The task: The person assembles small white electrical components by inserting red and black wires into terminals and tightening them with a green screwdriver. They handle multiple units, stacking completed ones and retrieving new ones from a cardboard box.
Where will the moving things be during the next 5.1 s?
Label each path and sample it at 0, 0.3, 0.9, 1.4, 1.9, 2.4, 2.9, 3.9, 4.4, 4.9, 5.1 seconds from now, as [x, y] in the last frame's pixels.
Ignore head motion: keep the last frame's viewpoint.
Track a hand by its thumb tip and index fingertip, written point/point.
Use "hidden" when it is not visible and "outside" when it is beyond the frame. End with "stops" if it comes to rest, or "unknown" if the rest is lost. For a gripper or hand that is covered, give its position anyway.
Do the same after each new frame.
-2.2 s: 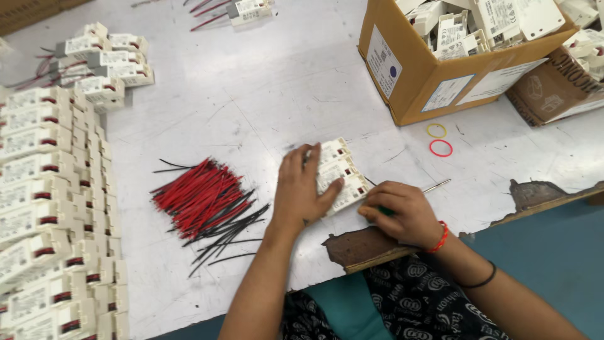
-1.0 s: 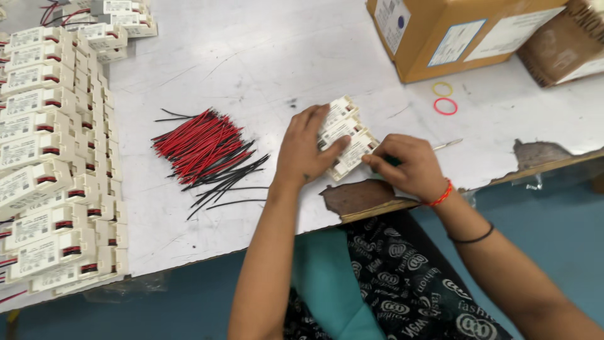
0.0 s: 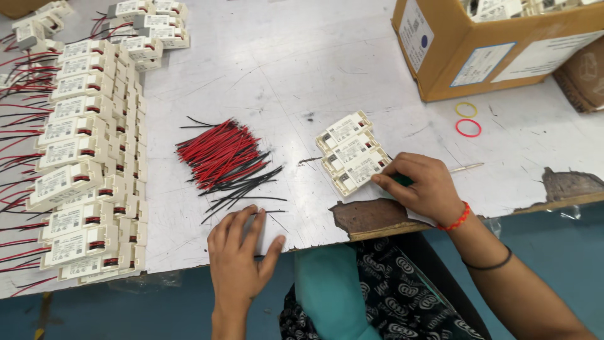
green screwdriver: [408, 179] [410, 182] [411, 185] [408, 191] [409, 185] [418, 187] [412, 195] [414, 195] [383, 154] [383, 168] [429, 155]
white electrical component: [361, 172] [361, 172] [361, 172] [361, 172] [361, 172] [361, 172] [361, 172] [361, 172] [353, 180] [359, 190] [363, 187]
white electrical component: [352, 152] [352, 152] [352, 152] [352, 152] [352, 152] [352, 152] [352, 152] [352, 152] [348, 157] [355, 165] [354, 164]
white electrical component: [343, 131] [343, 131] [343, 131] [343, 131] [343, 131] [343, 131] [343, 131] [343, 131] [342, 135] [352, 143] [350, 142]
short black wire: [259, 212] [263, 228] [260, 229] [250, 236] [250, 236] [250, 236] [250, 236] [250, 236] hidden hidden hidden
left hand: [281, 237]/[261, 212] [297, 255]/[268, 228] [291, 246]/[264, 223] [289, 256]/[255, 226] [373, 272]/[362, 275] [373, 270]/[351, 275] [377, 307]/[373, 302] [352, 145]/[327, 97] [370, 209]/[314, 123] [356, 213]/[337, 136] [335, 199]/[309, 159]
right hand: [375, 180]/[387, 179] [378, 184]/[388, 180] [380, 190]/[388, 184] [390, 197]/[390, 182] [396, 185]/[395, 176] [397, 191]/[390, 166] [382, 204]/[385, 162] [388, 204]/[403, 184] [356, 184]/[357, 118] [357, 185]/[365, 133] [415, 164]/[410, 143]

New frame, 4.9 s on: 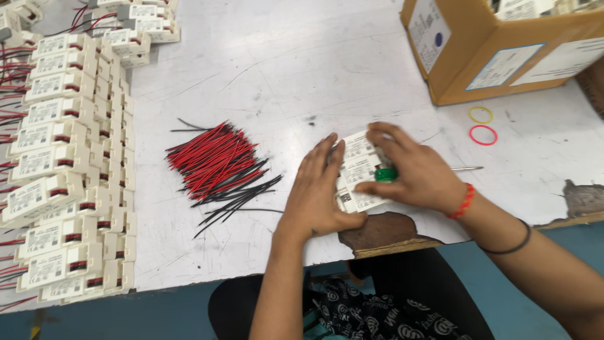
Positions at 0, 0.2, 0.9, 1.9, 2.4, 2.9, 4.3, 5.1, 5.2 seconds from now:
green screwdriver: [390, 175] [441, 163] [480, 162] [387, 157] [378, 160] [393, 163] [376, 170] [377, 175] [374, 175]
short black wire: [257, 210] [257, 210] [294, 198] [336, 198] [337, 199] [339, 202] stops
left hand: [359, 221]/[340, 139] [338, 208]/[311, 165] [290, 200]/[285, 201] [327, 204]/[329, 201] [327, 204]/[328, 203] [329, 207]/[327, 207] [329, 207]/[325, 210] stops
right hand: [361, 192]/[371, 136] [424, 172]/[420, 150] [469, 171]/[487, 125] [386, 172]/[406, 114] [386, 175]/[392, 115] [395, 181]/[399, 127] [376, 191]/[387, 139] [375, 195]/[390, 144] [372, 195]/[387, 144]

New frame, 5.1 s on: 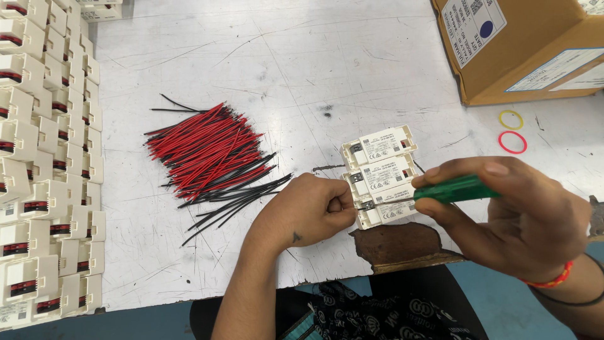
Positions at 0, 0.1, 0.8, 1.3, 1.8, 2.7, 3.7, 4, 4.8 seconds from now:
green screwdriver: [438, 192] [436, 193] [421, 192] [422, 194] [418, 198] [437, 226] [503, 195] [552, 186] [480, 184]
white electrical component: [389, 209] [389, 209] [389, 209] [389, 209] [389, 209] [402, 209] [405, 215] stops
short black wire: [357, 211] [357, 211] [362, 207] [367, 204] [375, 198] [392, 223] [364, 243] stops
left hand: [352, 217]/[344, 219] [352, 217]/[344, 219] [354, 217]/[344, 220] [353, 217]/[347, 219] [360, 216]/[351, 218] [368, 215]/[359, 212] [251, 177]/[246, 168] [250, 173]/[247, 172] [360, 206]/[353, 203]
right hand: [423, 213]/[474, 158] [421, 213]/[474, 160] [400, 209]/[444, 162] [400, 210]/[445, 166] [399, 212]/[442, 172] [409, 230]/[407, 201] [484, 220]/[484, 190] [565, 194]/[564, 166] [491, 194]/[527, 134]

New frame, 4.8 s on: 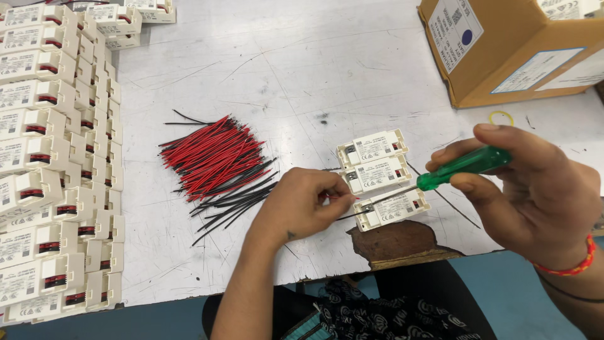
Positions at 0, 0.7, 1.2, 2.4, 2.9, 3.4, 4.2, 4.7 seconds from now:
green screwdriver: [445, 173] [434, 176] [431, 178] [415, 192] [411, 192] [415, 192] [416, 219] [419, 226]
white electrical component: [392, 208] [392, 208] [392, 208] [392, 208] [392, 208] [392, 208] [387, 217] [389, 222]
short black wire: [345, 217] hidden hidden hidden hidden hidden [357, 215] [355, 219]
short red wire: [343, 196] [344, 204] [344, 208] [353, 202] [359, 202] [362, 207] [368, 213] [364, 215]
left hand: [350, 202]/[345, 200] [354, 212]/[353, 208] [354, 214]/[350, 213] [355, 214]/[354, 207] [356, 215]/[354, 208] [364, 212]/[360, 203] [338, 217]/[341, 211] [350, 208]/[340, 216]
right hand: [458, 182]/[479, 126] [435, 195]/[458, 121] [431, 199]/[453, 127] [412, 208]/[420, 158] [403, 208]/[415, 164] [404, 205]/[418, 164] [389, 238]/[387, 198] [393, 242]/[387, 204]

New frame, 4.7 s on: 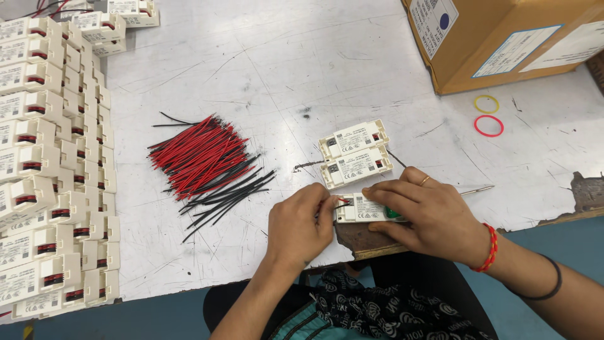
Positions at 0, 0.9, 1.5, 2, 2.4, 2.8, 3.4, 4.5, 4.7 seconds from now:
green screwdriver: [400, 212] [406, 213] [404, 216] [443, 198] [442, 201] [439, 202] [399, 172] [444, 194] [418, 201]
white electrical component: [369, 208] [377, 213] [370, 216] [107, 242] [17, 216] [27, 222] stops
white electrical component: [357, 166] [357, 166] [357, 166] [357, 166] [357, 166] [357, 166] [355, 167] [390, 205] [381, 208]
short black wire: [337, 207] [340, 209] [311, 219] hidden hidden hidden hidden hidden hidden
short red wire: [333, 199] [311, 208] [311, 208] hidden hidden hidden hidden hidden hidden
short black wire: hidden hidden hidden hidden hidden hidden [265, 188] [271, 178] [299, 186]
left hand: [334, 197]/[325, 206] [337, 218]/[332, 205] [338, 229]/[328, 209] [101, 271]/[68, 240] outside [203, 218]/[195, 200] [265, 196]/[262, 196] [271, 179]/[264, 183] [301, 186]/[297, 185]
right hand: [377, 228]/[368, 191] [382, 232]/[375, 195] [381, 233]/[377, 195] [407, 209]/[413, 174] [406, 208]/[413, 177] [405, 209]/[410, 184] [391, 185]/[378, 161] [419, 219]/[422, 184] [400, 225]/[391, 192]

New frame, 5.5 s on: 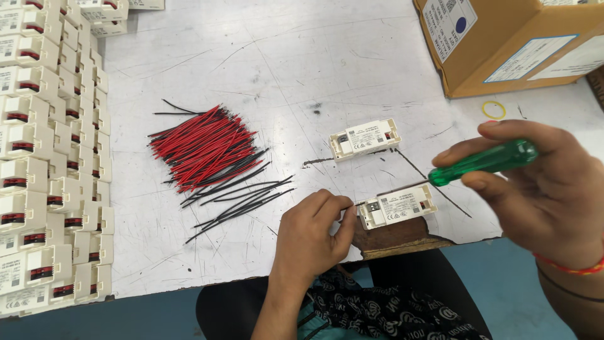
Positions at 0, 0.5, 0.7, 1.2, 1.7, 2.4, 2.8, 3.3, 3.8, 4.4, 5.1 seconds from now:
green screwdriver: [464, 168] [439, 186] [435, 190] [433, 191] [443, 182] [429, 186] [426, 189] [421, 198] [426, 196] [427, 198] [463, 196]
short black wire: [355, 206] [353, 211] [353, 210] [352, 210] [352, 212] [352, 211] [350, 211] [351, 212] [356, 213] [363, 211] [322, 222]
left hand: [353, 209]/[348, 210] [353, 213]/[349, 215] [354, 213]/[350, 215] [354, 213]/[348, 215] [354, 214]/[349, 217] [354, 215]/[348, 217] [353, 215]/[348, 217] [351, 217]/[348, 218] [353, 225]/[347, 224] [356, 229]/[356, 219] [236, 163]/[231, 158]
right hand: [472, 178]/[489, 127] [451, 199]/[461, 142] [444, 209]/[455, 143] [425, 215]/[443, 145] [436, 202]/[470, 130] [427, 208]/[442, 148] [425, 210]/[437, 154] [412, 214]/[429, 170] [412, 215]/[434, 170] [411, 218]/[433, 173] [460, 210]/[484, 159]

